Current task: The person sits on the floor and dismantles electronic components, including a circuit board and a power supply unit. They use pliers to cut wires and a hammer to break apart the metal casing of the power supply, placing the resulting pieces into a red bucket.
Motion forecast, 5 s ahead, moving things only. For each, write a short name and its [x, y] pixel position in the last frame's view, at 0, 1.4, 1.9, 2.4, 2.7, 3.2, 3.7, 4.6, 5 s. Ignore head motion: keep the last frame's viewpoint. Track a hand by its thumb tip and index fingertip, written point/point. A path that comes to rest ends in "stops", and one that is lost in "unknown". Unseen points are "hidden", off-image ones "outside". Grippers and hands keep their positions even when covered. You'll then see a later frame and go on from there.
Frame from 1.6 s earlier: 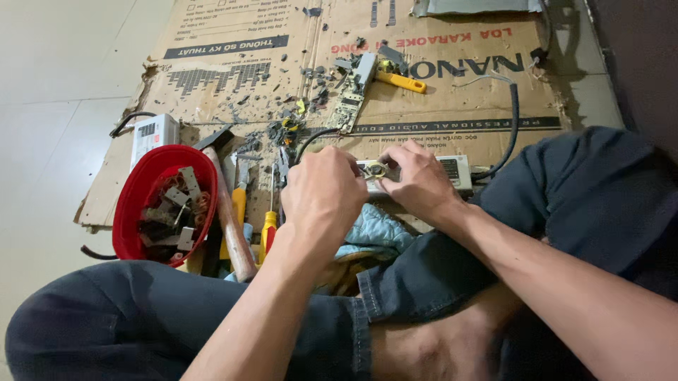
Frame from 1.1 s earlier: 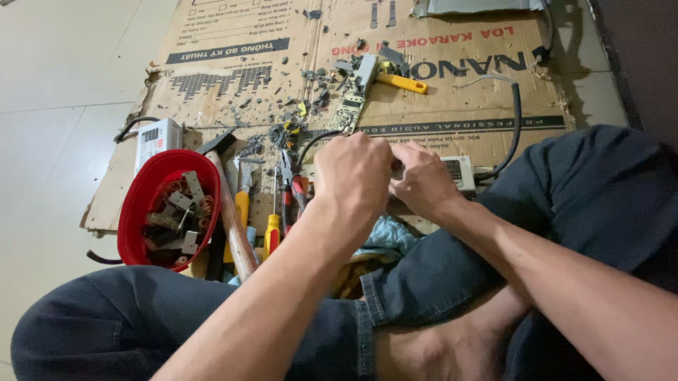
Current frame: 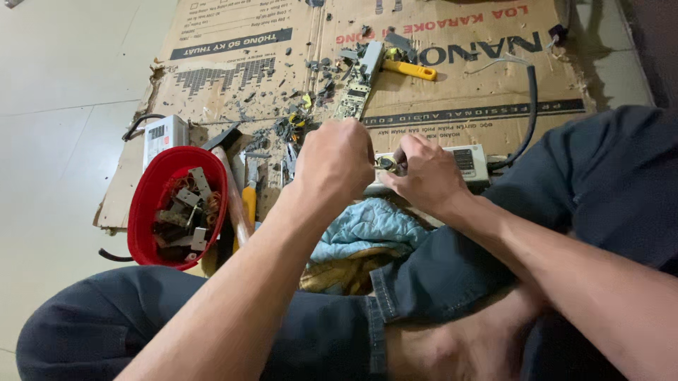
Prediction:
left hand: [364, 162]/[371, 168] [351, 158]/[353, 167] [364, 156]/[352, 160] [355, 149]/[352, 154] [364, 149]/[359, 149] [358, 186]/[365, 187] [361, 180]/[364, 182] [349, 176]/[351, 182] [355, 181]/[364, 185]
right hand: [388, 175]/[400, 164] [390, 174]/[390, 158] [390, 169]/[386, 157] [387, 167]/[382, 156] [391, 163]/[385, 160] [387, 171]/[389, 154] [394, 171]/[395, 155] [378, 186]/[381, 168] [378, 172]/[381, 155]

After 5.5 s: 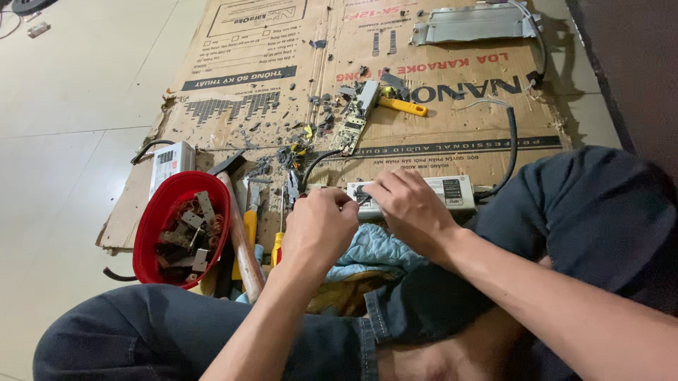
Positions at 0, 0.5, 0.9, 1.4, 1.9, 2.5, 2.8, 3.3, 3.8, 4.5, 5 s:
small yellow-taped wire coil: [363, 195] [384, 193] [380, 195] [389, 193] [380, 194] [381, 194] [382, 193] [377, 189] stops
left hand: [355, 207]/[358, 210] [355, 213]/[356, 205] [357, 212]/[361, 215] [366, 192]/[369, 197] [350, 218]/[357, 218] [360, 207]/[368, 210] [361, 196]/[354, 201] [364, 219]/[370, 218] [348, 210]/[360, 209] [364, 187]/[359, 190] [357, 216]/[360, 217]
right hand: [377, 192]/[373, 194] [379, 197]/[384, 185] [377, 201]/[378, 190] [381, 199]/[376, 180] [382, 207]/[380, 186] [378, 206]/[380, 187] [379, 203]/[382, 188] [384, 198]/[381, 182] [382, 202]/[375, 185] stops

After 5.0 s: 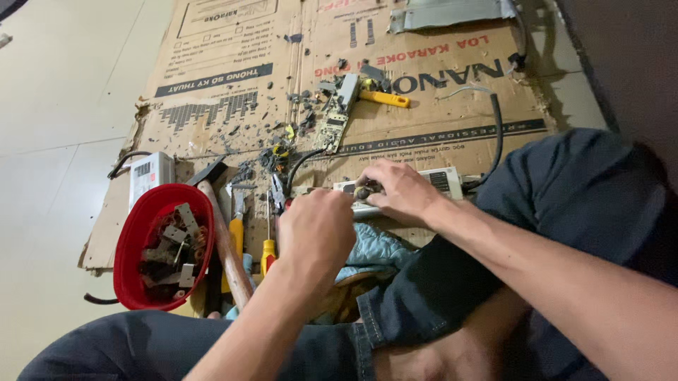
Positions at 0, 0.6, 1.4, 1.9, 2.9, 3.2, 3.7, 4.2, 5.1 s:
wooden-handled hammer: [221, 233] [221, 233] [221, 233] [221, 233] [224, 228] [220, 221] [254, 163] [288, 265] [239, 229]
wooden-handled flat screwdriver: hidden [347, 205] hidden hidden [340, 184] [337, 182] [339, 177] [342, 174] [353, 169]
left hand: [344, 219]/[347, 219] [340, 209]/[352, 210] [340, 200]/[339, 199] [349, 173]/[346, 179] [264, 262]/[237, 261] [242, 227]/[242, 250] [270, 136]/[289, 185] [311, 277]/[307, 303] [272, 240]/[271, 269]
right hand: [367, 198]/[361, 185] [362, 202]/[372, 197] [371, 194]/[360, 185] [368, 204]/[367, 198] [353, 193]/[358, 193] [350, 192]/[356, 192] [349, 190]/[360, 194] [350, 193]/[357, 185] [356, 190]/[361, 182]

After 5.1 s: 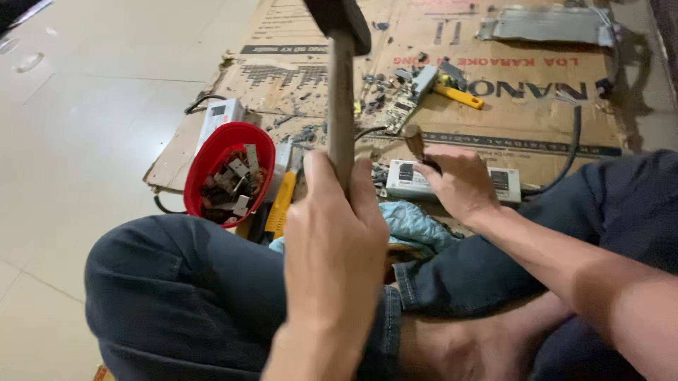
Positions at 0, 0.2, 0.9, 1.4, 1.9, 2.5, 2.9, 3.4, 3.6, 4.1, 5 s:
small yellow-taped wire coil: hidden hidden [415, 169] [429, 142] [426, 147] [406, 172] [410, 171] [409, 172] [409, 172] [408, 172] [401, 176]
wooden-handled hammer: [340, 143] [376, 176] [329, 200] [329, 200] [328, 202] [334, 199] [393, 224] [381, 200] [360, 103] [385, 199] [414, 213]
wooden-handled flat screwdriver: [417, 147] [421, 146] [391, 206] [402, 177] [440, 184] [433, 190] [430, 191] [430, 189] [430, 191] [429, 188] [429, 198]
left hand: [363, 162]/[353, 190] [391, 197]/[376, 218] [404, 181]/[380, 186] [403, 190]/[394, 190] [361, 200]/[340, 195] [357, 207]/[351, 222] [402, 249]/[384, 265] [400, 199]/[390, 227] [387, 115]/[381, 153] [398, 239]/[374, 233] [430, 233]/[408, 250]
right hand: [415, 168]/[422, 162] [417, 165]/[420, 155] [422, 178]/[432, 169] [436, 152]/[436, 136] [430, 183]/[427, 204] [429, 194]/[437, 207] [428, 199]/[445, 215] [438, 206]/[442, 208] [430, 194]/[444, 216] [437, 200]/[444, 210] [434, 216]/[450, 222]

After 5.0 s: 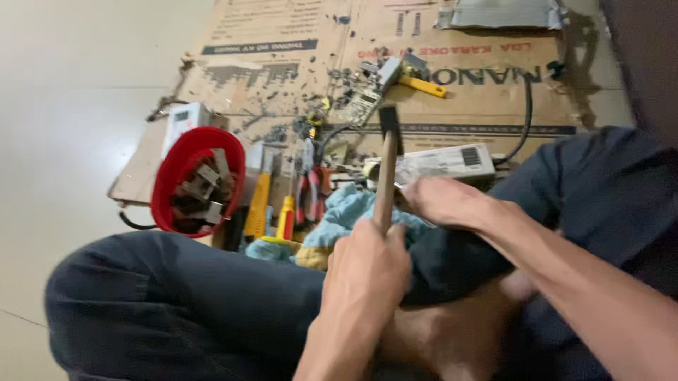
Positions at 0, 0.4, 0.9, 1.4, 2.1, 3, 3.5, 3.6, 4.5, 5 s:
small yellow-taped wire coil: [373, 170] [383, 159] [375, 168] [378, 164] [396, 159] [404, 152] [379, 164] [378, 165] [393, 175] [391, 176]
wooden-handled hammer: [383, 206] [361, 130] [350, 188] [331, 211] [373, 188] [321, 178] [318, 167] stops
wooden-handled flat screwdriver: [402, 190] [416, 182] [400, 183] [403, 177] [420, 174] [427, 172] [423, 198] [422, 198] [420, 160] [418, 159]
left hand: [400, 225]/[381, 244] [377, 164]/[372, 197] [365, 224]/[348, 235] [351, 217]/[350, 239] [390, 204]/[369, 221] [343, 192]/[335, 212] [380, 171]/[371, 153] [382, 172]/[382, 156] [403, 178]/[391, 174] [399, 176]/[392, 176]
right hand: [408, 208]/[423, 213] [413, 191]/[430, 186] [424, 203]/[426, 202] [425, 196]/[423, 194] [414, 180]/[427, 198] [418, 181]/[426, 194] [406, 186]/[417, 202] [405, 187]/[413, 203] [399, 168]/[397, 176] [397, 169]/[399, 175]

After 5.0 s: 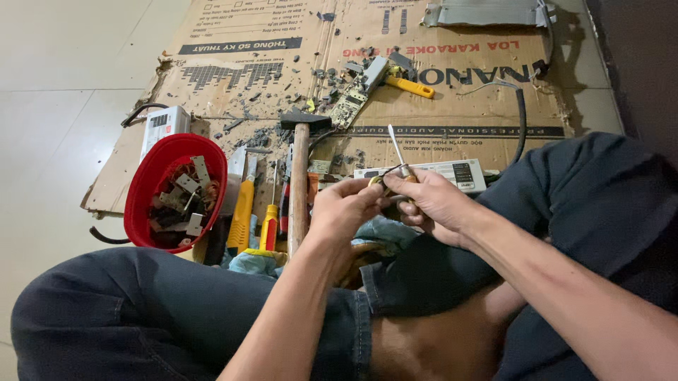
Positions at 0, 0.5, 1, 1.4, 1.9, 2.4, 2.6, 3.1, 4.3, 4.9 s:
small yellow-taped wire coil: [377, 183] [389, 172] [389, 176] [361, 193] [384, 168] [400, 176] [408, 167] [414, 150] [382, 183] [385, 178]
wooden-handled flat screwdriver: [405, 166] [415, 165] [410, 175] [413, 153] [419, 113] stops
yellow utility knife: [409, 87] [409, 87] [409, 87] [409, 87] [409, 87] [409, 87] [413, 94] hidden [359, 180] [379, 176]
left hand: [386, 183]/[378, 182] [384, 175]/[382, 173] [381, 177]/[382, 179] [355, 191]/[357, 195] [332, 171]/[333, 185] [393, 117]/[381, 118] [387, 122]/[402, 97] [378, 116]/[368, 110] [366, 191]/[370, 175] [378, 189]/[375, 169]
right hand: [384, 176]/[385, 183] [393, 165]/[393, 173] [390, 162]/[383, 175] [417, 164]/[420, 153] [387, 170]/[381, 164] [403, 176]/[398, 181] [410, 165]/[407, 172] [416, 149]/[410, 151] [387, 173]/[372, 176] [391, 177]/[377, 174]

